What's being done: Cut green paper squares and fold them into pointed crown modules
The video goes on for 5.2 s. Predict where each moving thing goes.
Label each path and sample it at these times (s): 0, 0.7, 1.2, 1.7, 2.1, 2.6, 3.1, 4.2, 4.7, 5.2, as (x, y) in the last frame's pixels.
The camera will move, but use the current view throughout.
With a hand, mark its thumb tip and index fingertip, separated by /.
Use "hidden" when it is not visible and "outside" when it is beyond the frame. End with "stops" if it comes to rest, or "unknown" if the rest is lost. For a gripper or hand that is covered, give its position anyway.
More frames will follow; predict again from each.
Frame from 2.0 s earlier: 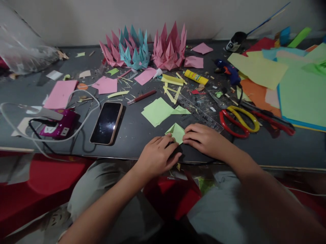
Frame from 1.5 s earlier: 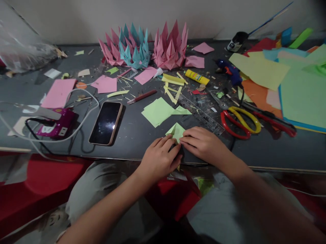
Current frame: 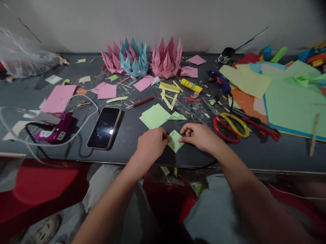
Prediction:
left hand: (168, 139)/(166, 140) (168, 139)/(168, 138) (166, 139)/(169, 139) (166, 140)/(170, 140) (166, 144)/(171, 143) (167, 156)/(175, 147) (171, 152)/(174, 147) (171, 145)/(170, 146) (168, 144)/(174, 141) (169, 147)/(174, 146)
right hand: (179, 140)/(182, 136) (178, 139)/(180, 137) (182, 142)/(178, 137) (176, 143)/(178, 141) (184, 142)/(178, 141) (186, 154)/(177, 146) (180, 152)/(176, 148) (177, 144)/(180, 147) (178, 144)/(180, 145) (180, 142)/(181, 145)

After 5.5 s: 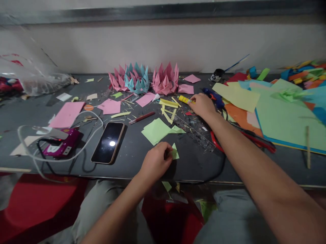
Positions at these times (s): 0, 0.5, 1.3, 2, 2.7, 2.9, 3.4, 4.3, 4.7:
folded green paper module: (175, 152) (175, 145) (176, 141) stops
pointed green paper module strip: (177, 130) (177, 130) (177, 130) (177, 130) (176, 126) (167, 145) (170, 149) (172, 151) (172, 151)
yellow glue stick: (186, 100) (193, 102) (200, 118) (208, 134) (212, 134) (186, 150) (180, 141) (181, 144) (180, 144)
yellow glue stick cap: (181, 98) (184, 110) (180, 170) (160, 129) (158, 129) stops
left hand: (168, 156)/(172, 153) (172, 146)/(175, 146) (193, 165)/(183, 181) (163, 131)/(162, 126) (170, 126)/(171, 127) (160, 144)/(163, 144) (168, 155)/(171, 155) (169, 155)/(172, 159) (169, 154)/(172, 158)

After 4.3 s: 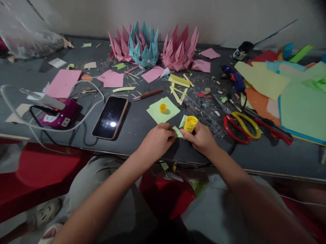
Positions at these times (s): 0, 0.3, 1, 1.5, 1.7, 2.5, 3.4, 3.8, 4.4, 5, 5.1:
folded green paper module: (183, 121) (183, 121) (183, 121) (183, 121) (183, 121) (183, 121) (183, 121) (183, 121) (187, 127) stops
yellow glue stick: (190, 125) (190, 125) (201, 119) (199, 118) (188, 122) (198, 120) (194, 100) stops
left hand: (174, 136)/(177, 140) (174, 135)/(176, 140) (174, 134)/(175, 127) (173, 134)/(176, 138) (173, 135)/(175, 137) (168, 136)/(173, 139) (170, 133)/(174, 133) (170, 132)/(173, 132) (174, 128)/(167, 135) (178, 132)/(172, 140) (179, 133)/(171, 141)
right hand: (179, 130)/(183, 130) (179, 129)/(182, 129) (191, 119)/(192, 122) (191, 118)/(191, 122) (178, 127)/(180, 126) (190, 121)/(191, 124) (192, 113)/(181, 106) (195, 117)/(192, 117) (189, 132)/(191, 134) stops

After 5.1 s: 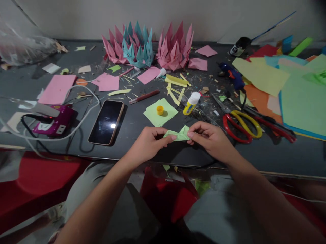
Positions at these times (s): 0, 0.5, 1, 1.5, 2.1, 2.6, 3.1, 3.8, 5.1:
folded green paper module: (184, 133) (184, 134) (184, 135) (187, 134) (189, 136) (189, 139) (195, 121) stops
pointed green paper module strip: (173, 135) (173, 136) (173, 138) (172, 137) (173, 139) (173, 141) (179, 123) stops
yellow glue stick: (191, 104) (191, 104) (191, 104) (191, 104) (191, 104) (191, 104) (191, 104) (199, 97) (206, 104)
yellow glue stick cap: (160, 110) (160, 110) (160, 110) (160, 110) (160, 110) (160, 110) (158, 108) (146, 99) (146, 99)
green paper square: hidden hidden hidden hidden hidden hidden (167, 111) (161, 109) (187, 138)
left hand: (176, 137)/(169, 145) (177, 139)/(172, 146) (178, 139)/(167, 149) (177, 141)/(172, 147) (180, 143)/(176, 148) (179, 145)/(176, 149) (160, 112)/(160, 104) (157, 120)/(152, 106) (182, 143)/(183, 135)
right hand: (187, 134)/(189, 135) (185, 134)/(188, 135) (184, 134)/(188, 136) (183, 138)/(188, 127) (178, 140)/(182, 128) (183, 143)/(183, 141) (190, 123)/(194, 118) (196, 105)/(197, 100) (192, 139)/(197, 113)

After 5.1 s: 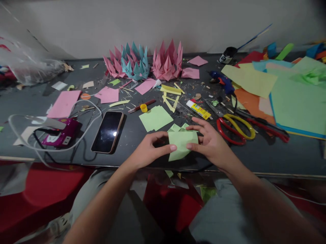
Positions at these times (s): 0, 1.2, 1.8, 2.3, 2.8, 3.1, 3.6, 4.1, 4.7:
green paper square: (182, 143) (180, 146) (180, 145) (181, 146) (180, 146) (180, 146) (179, 146) (175, 145) (176, 146)
left hand: (177, 148)/(178, 141) (169, 144)/(173, 144) (169, 144)/(172, 145) (172, 145)/(172, 145) (175, 150)/(178, 145) (172, 146)/(175, 144) (171, 152)/(171, 143) (169, 141)/(171, 141) (172, 139)/(173, 137)
right hand: (186, 144)/(191, 120) (194, 147)/(183, 147) (193, 148)/(184, 148) (193, 149)/(184, 149) (189, 151)/(179, 148) (191, 149)/(181, 145) (194, 147)/(190, 146) (178, 145)/(176, 142) (182, 143)/(182, 138)

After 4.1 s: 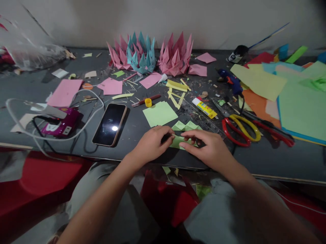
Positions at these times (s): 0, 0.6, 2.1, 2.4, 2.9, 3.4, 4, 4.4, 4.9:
green paper square: (179, 142) (180, 142) (180, 147) (181, 147) (182, 147) (184, 147) (180, 147) (180, 147) (181, 143)
left hand: (173, 137)/(175, 138) (177, 135)/(177, 134) (169, 147)/(174, 147) (171, 150)/(172, 150) (174, 152)/(177, 151) (174, 154)/(178, 151) (171, 149)/(173, 146) (175, 154)/(174, 143) (174, 138)/(177, 133)
right hand: (183, 141)/(181, 138) (187, 139)/(187, 135) (194, 147)/(184, 147) (194, 147)/(185, 148) (193, 147)/(184, 148) (193, 148)/(184, 148) (185, 149)/(184, 143) (190, 154)/(186, 141) (187, 136)/(185, 135)

